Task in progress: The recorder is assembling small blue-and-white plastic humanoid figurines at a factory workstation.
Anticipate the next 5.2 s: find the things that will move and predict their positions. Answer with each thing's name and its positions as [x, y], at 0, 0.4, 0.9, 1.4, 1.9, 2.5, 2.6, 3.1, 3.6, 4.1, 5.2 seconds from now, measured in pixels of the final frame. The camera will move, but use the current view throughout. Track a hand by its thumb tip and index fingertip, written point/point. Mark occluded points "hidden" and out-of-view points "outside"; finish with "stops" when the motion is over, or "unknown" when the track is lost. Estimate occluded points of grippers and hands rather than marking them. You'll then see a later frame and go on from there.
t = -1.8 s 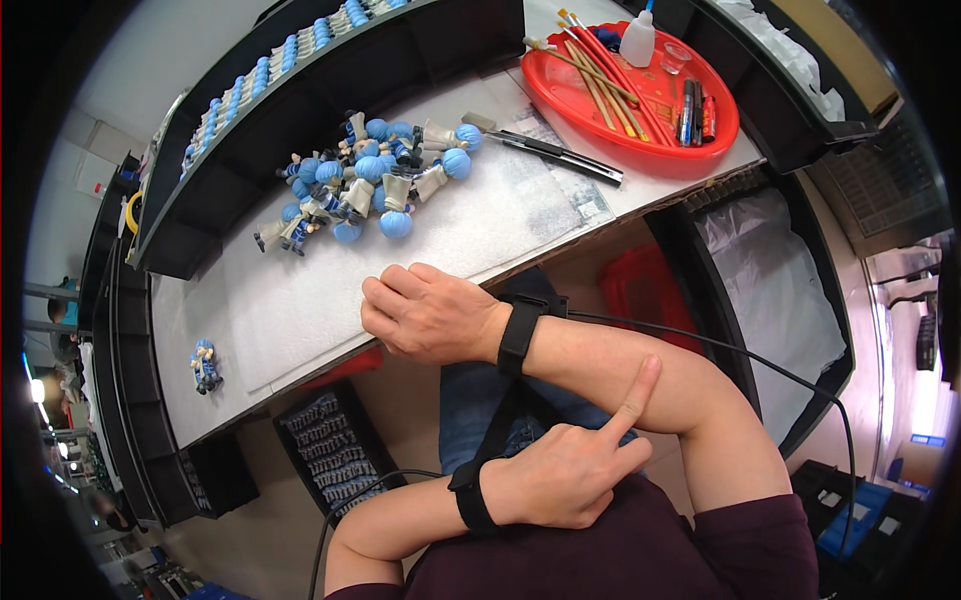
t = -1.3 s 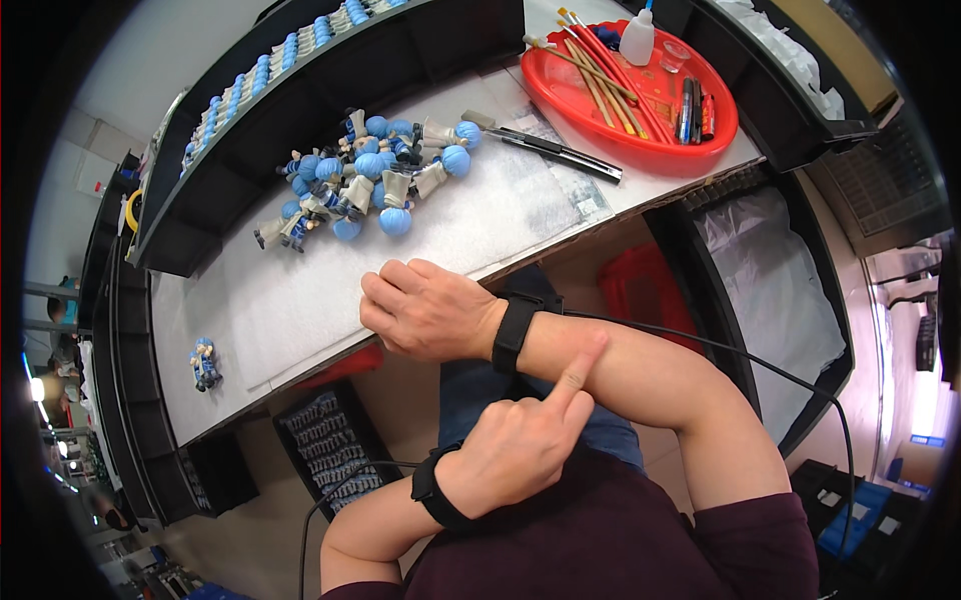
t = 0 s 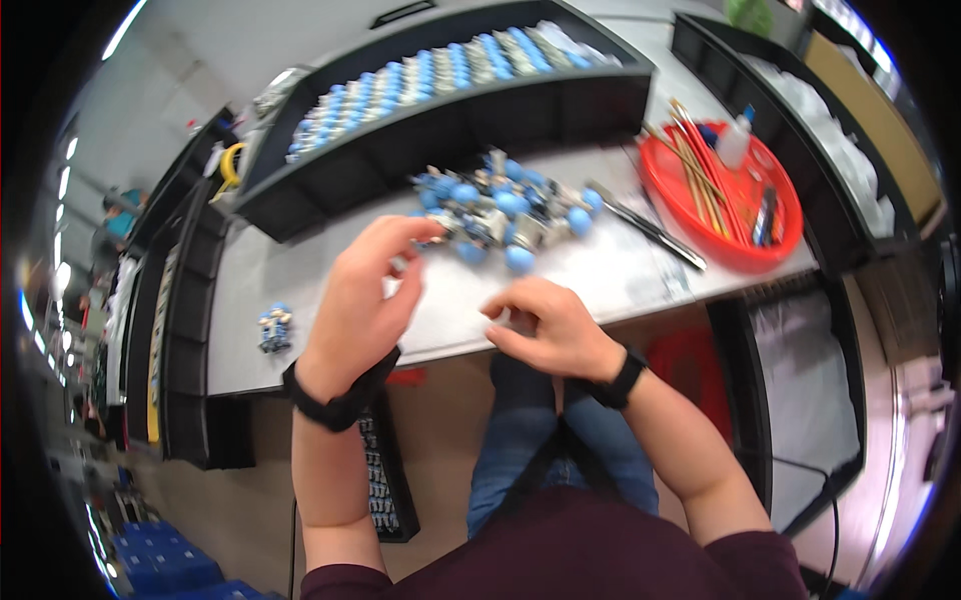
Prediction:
blue-haired figurine: hidden hidden [475, 280] [472, 294] [478, 294] [479, 292] [479, 292] [477, 292] [478, 293] [482, 301] [500, 311]
left hand: [419, 262]/[439, 230] [507, 228]/[513, 196] [467, 277]/[468, 238] [451, 279]/[470, 254] [456, 281]/[472, 256] [458, 278]/[475, 257] [457, 278]/[475, 257] [452, 279]/[472, 256] [453, 277]/[474, 256] [469, 284]/[484, 262] [491, 293]/[504, 274]
right hand: [496, 329]/[496, 313] [498, 325]/[498, 311] [500, 317]/[504, 285] [496, 337]/[505, 296] [501, 337]/[509, 297] unknown

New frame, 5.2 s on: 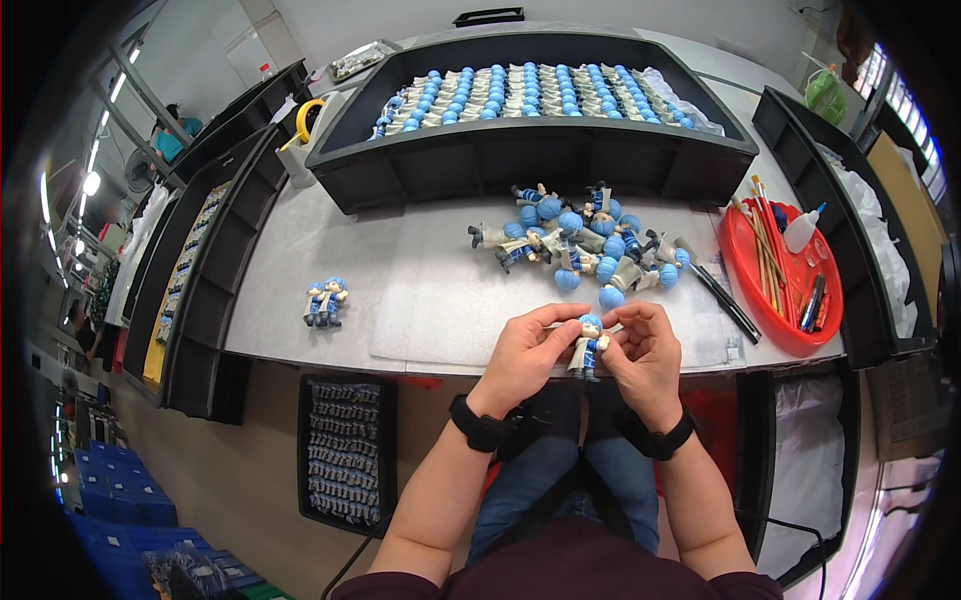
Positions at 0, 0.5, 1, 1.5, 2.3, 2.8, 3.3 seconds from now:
blue-haired figurine: [589, 345] [589, 342] [403, 292] [345, 300] stops
blue-haired figurine: [495, 235] [495, 235] [495, 235] [499, 234] [571, 305] [579, 311] [420, 288]
left hand: [576, 324]/[589, 309] [586, 335]/[593, 307] [430, 297]/[419, 258] [475, 261]/[486, 221] [565, 324]/[563, 273] [584, 339]/[571, 278] [433, 305]/[423, 261]
right hand: [600, 338]/[616, 308] [605, 337]/[617, 308] [610, 336]/[616, 307] [604, 335]/[608, 312] [591, 348]/[597, 323] stops

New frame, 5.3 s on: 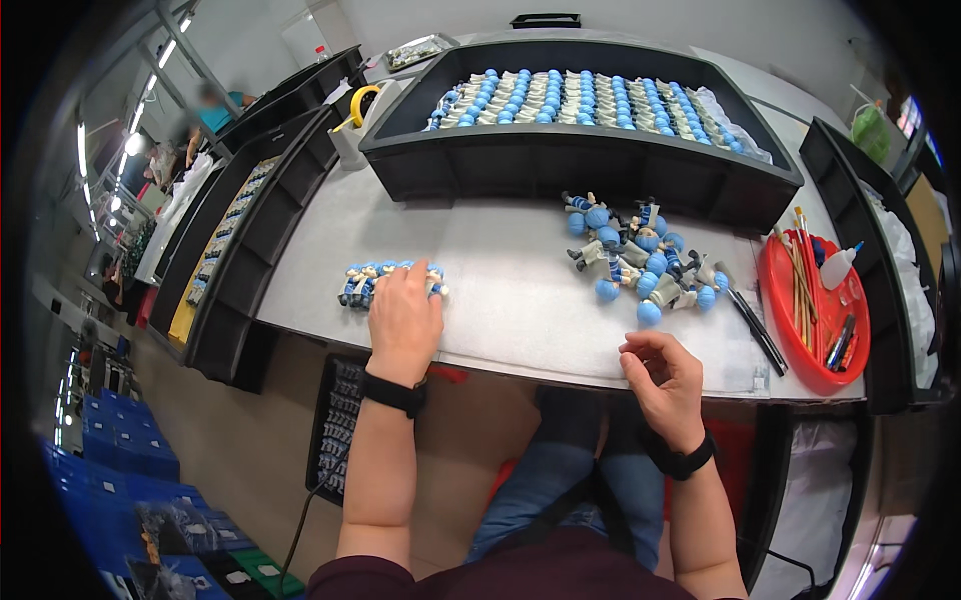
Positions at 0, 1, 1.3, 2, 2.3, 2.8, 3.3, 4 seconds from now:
blue-haired figurine: [613, 273] [577, 317] [575, 315] [566, 315] [446, 288] [441, 296] stops
blue-haired figurine: [661, 297] [661, 297] [661, 297] [661, 297] [661, 297] [651, 314] [606, 337] [603, 339]
left hand: [444, 293]/[432, 258] [576, 345]/[575, 322] [585, 349]/[580, 327] [571, 345]/[564, 321] [460, 313]/[452, 296] [645, 321]/[624, 312] [594, 336]/[596, 304] [588, 326]/[591, 299]
right hand: [624, 359]/[629, 340] [621, 359]/[626, 342] [622, 360]/[628, 342] [623, 359]/[626, 342] [623, 358]/[626, 343] [680, 330]/[688, 302] [612, 371]/[626, 344] [601, 380]/[620, 350]

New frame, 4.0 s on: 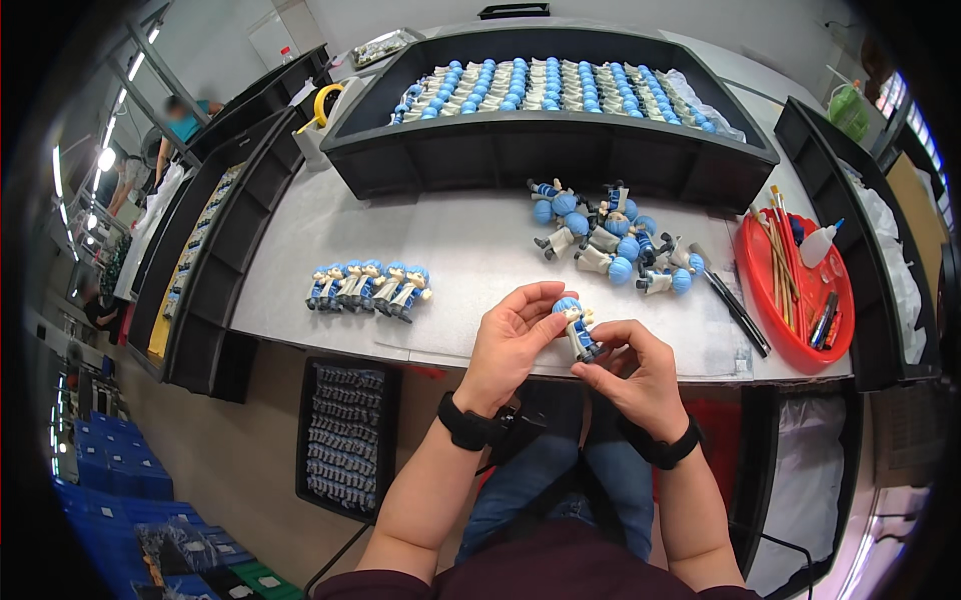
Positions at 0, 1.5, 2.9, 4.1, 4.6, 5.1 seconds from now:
left hand: [561, 316]/[563, 287] [549, 310]/[566, 290] [556, 308]/[568, 292] [552, 301]/[570, 298] stops

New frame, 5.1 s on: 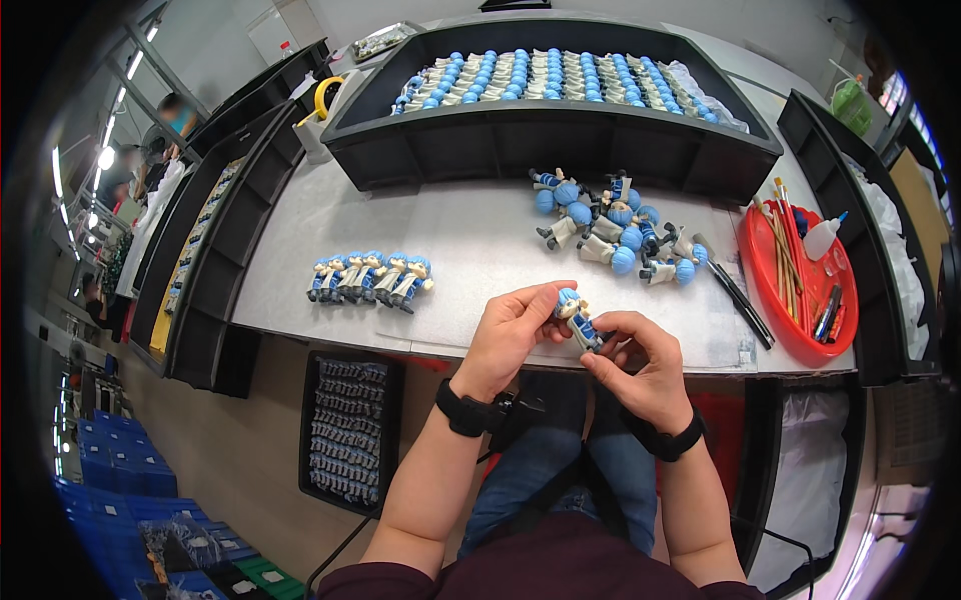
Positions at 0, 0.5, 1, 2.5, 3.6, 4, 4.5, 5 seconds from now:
blue-haired figurine: [578, 321] [581, 317] [593, 339] hidden hidden hidden hidden hidden
blue-haired figurine: hidden hidden hidden hidden [616, 290] [601, 292] [602, 297] [442, 278]
left hand: [549, 290]/[575, 287] [557, 320]/[562, 273] [514, 311]/[517, 266] [531, 304]/[540, 281] [611, 306]/[611, 253] [594, 305]/[592, 260] [604, 315]/[593, 267] [446, 294]/[435, 265]
right hand: [587, 360]/[598, 325] [612, 348]/[609, 305] [616, 361]/[616, 330] [765, 454]/[764, 459] [671, 368]/[674, 354] [611, 335]/[626, 293] [613, 339]/[622, 303] [626, 330]/[630, 301]

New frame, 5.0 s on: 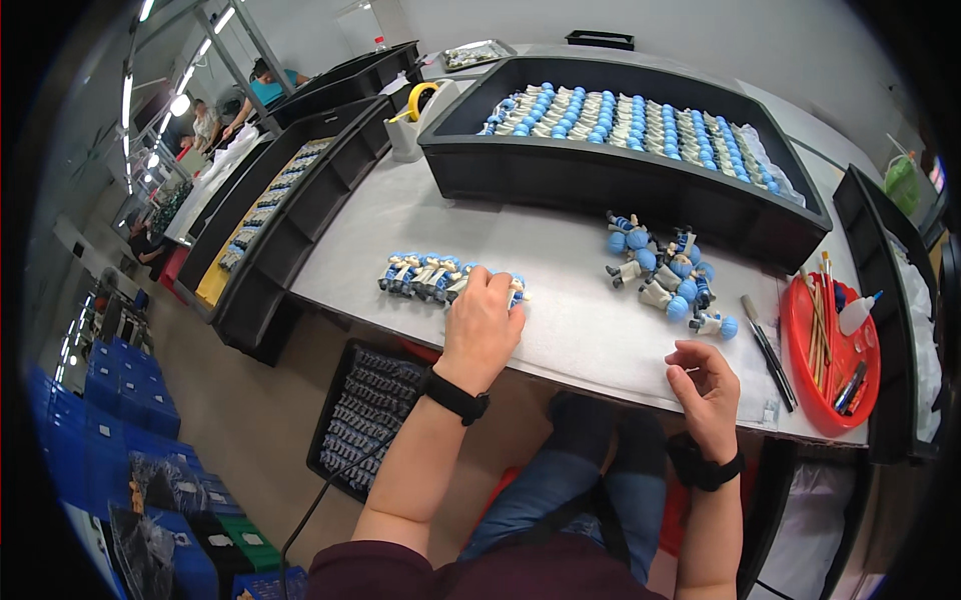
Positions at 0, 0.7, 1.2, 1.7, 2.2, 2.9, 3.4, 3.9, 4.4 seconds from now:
blue-haired figurine: [390, 271] [390, 271] [390, 271] [390, 271] [390, 271] [390, 271] [316, 256] [261, 246] [244, 269]
blue-haired figurine: [407, 273] [407, 273] [407, 273] [407, 273] [407, 273] [407, 273] [314, 243] [244, 220] [235, 261]
blue-haired figurine: [423, 276] [423, 276] [423, 276] [423, 276] [423, 276] [423, 276] [418, 272] [248, 215] hidden
blue-haired figurine: [441, 279] [441, 279] [441, 279] [441, 279] [441, 279] [441, 279] [432, 275] [258, 215] hidden
blue-haired figurine: [458, 283] [468, 295] [475, 302] [453, 269] [323, 265] [245, 266] stops
blue-haired figurine: [486, 290] [496, 290] [503, 311] [480, 272] [340, 272] [253, 275] stops
blue-haired figurine: [514, 292] [519, 295] [529, 318] [505, 282] [261, 280] [255, 268] [255, 268] [255, 268] hidden
left hand: [514, 308]/[508, 279] [522, 310]/[501, 271] [518, 338]/[513, 293] [476, 306]/[485, 258] [259, 293]/[263, 273] [314, 241]/[327, 199] [409, 311]/[436, 263] [250, 255]/[263, 206] [231, 296]/[249, 260]
right hand: [670, 371]/[678, 346] [682, 379]/[685, 360] [678, 405]/[677, 398] [684, 396]/[687, 391] [594, 366]/[601, 357] [458, 323]/[472, 259] [430, 308]/[436, 255] [264, 240]/[261, 197] [267, 296]/[277, 280]

